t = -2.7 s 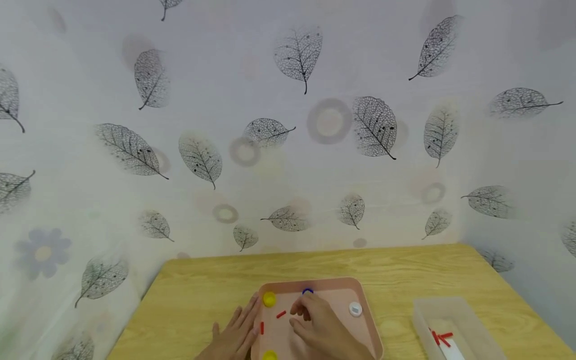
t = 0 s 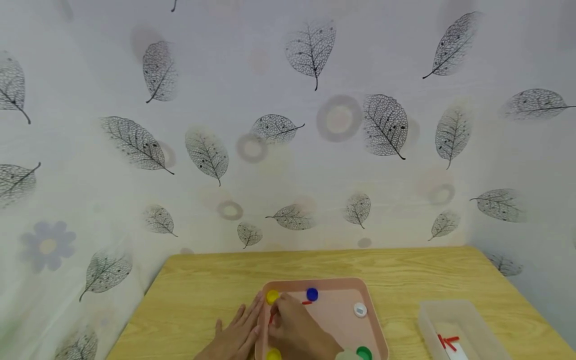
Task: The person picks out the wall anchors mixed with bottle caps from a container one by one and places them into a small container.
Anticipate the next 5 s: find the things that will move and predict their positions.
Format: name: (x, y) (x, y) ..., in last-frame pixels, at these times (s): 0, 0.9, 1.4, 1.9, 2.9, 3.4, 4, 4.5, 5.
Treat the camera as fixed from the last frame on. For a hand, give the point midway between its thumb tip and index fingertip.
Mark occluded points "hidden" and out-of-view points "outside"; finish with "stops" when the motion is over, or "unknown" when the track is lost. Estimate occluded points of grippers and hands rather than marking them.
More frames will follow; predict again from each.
red wall anchor: (271, 319) (297, 313) (322, 311) (355, 310) (412, 297) (429, 297) (440, 300) (443, 302) (463, 331)
right hand: (268, 325) (296, 317) (321, 315) (355, 316) (413, 303) (428, 302) (439, 305) (444, 307) (437, 304)

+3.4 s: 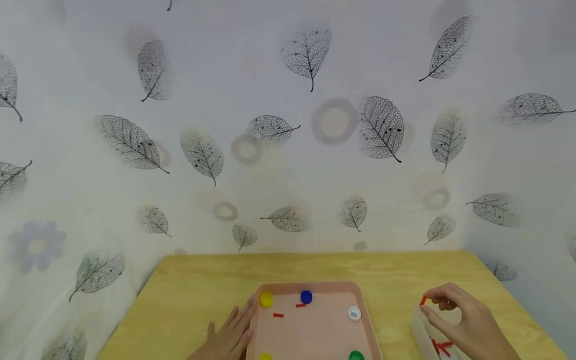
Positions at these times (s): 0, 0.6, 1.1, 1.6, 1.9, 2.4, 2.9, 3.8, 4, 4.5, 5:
red wall anchor: (423, 301) (435, 304) (437, 306) (457, 336) stops
right hand: (422, 305) (434, 309) (439, 311) (431, 308) (420, 308) (384, 311) (354, 310) (304, 307) (297, 308) (288, 308) (282, 316)

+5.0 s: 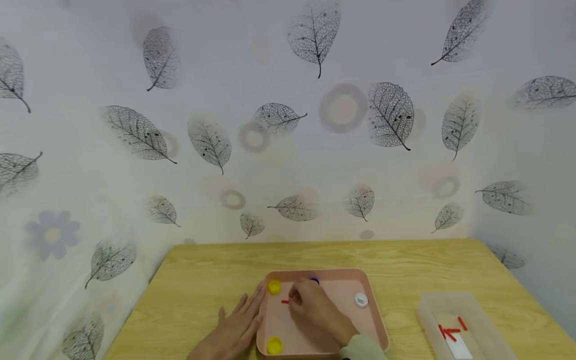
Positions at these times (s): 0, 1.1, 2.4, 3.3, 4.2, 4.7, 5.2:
red wall anchor: (285, 302) (288, 301) (314, 298) (348, 301) (390, 291) (420, 298) (443, 311)
right hand: (290, 303) (291, 304) (319, 303) (354, 308) (395, 298) (425, 307) (450, 319)

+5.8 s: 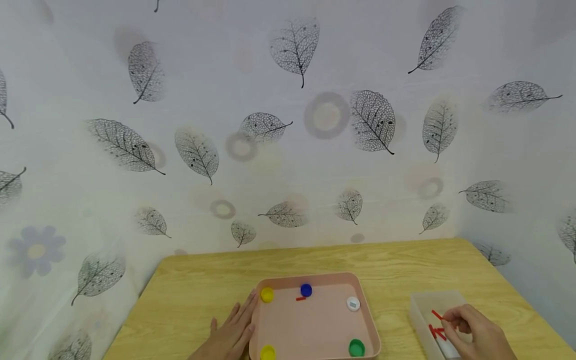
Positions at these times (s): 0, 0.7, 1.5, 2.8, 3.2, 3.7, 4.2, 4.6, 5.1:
red wall anchor: (437, 315) (426, 320) stops
right hand: (446, 324) (444, 326) (386, 311) (317, 301) (308, 301) (303, 303) stops

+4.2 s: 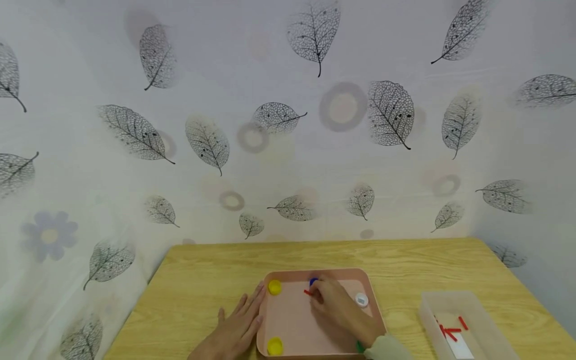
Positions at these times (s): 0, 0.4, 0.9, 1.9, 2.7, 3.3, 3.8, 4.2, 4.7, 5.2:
red wall anchor: (309, 293) (307, 296) (305, 300) (317, 300) (335, 303) (370, 301) (407, 306) (434, 308) (449, 313) (455, 319)
right hand: (310, 299) (309, 300) (309, 302) (322, 303) (340, 307) (376, 310) (411, 313) (441, 318) (457, 323) (464, 328)

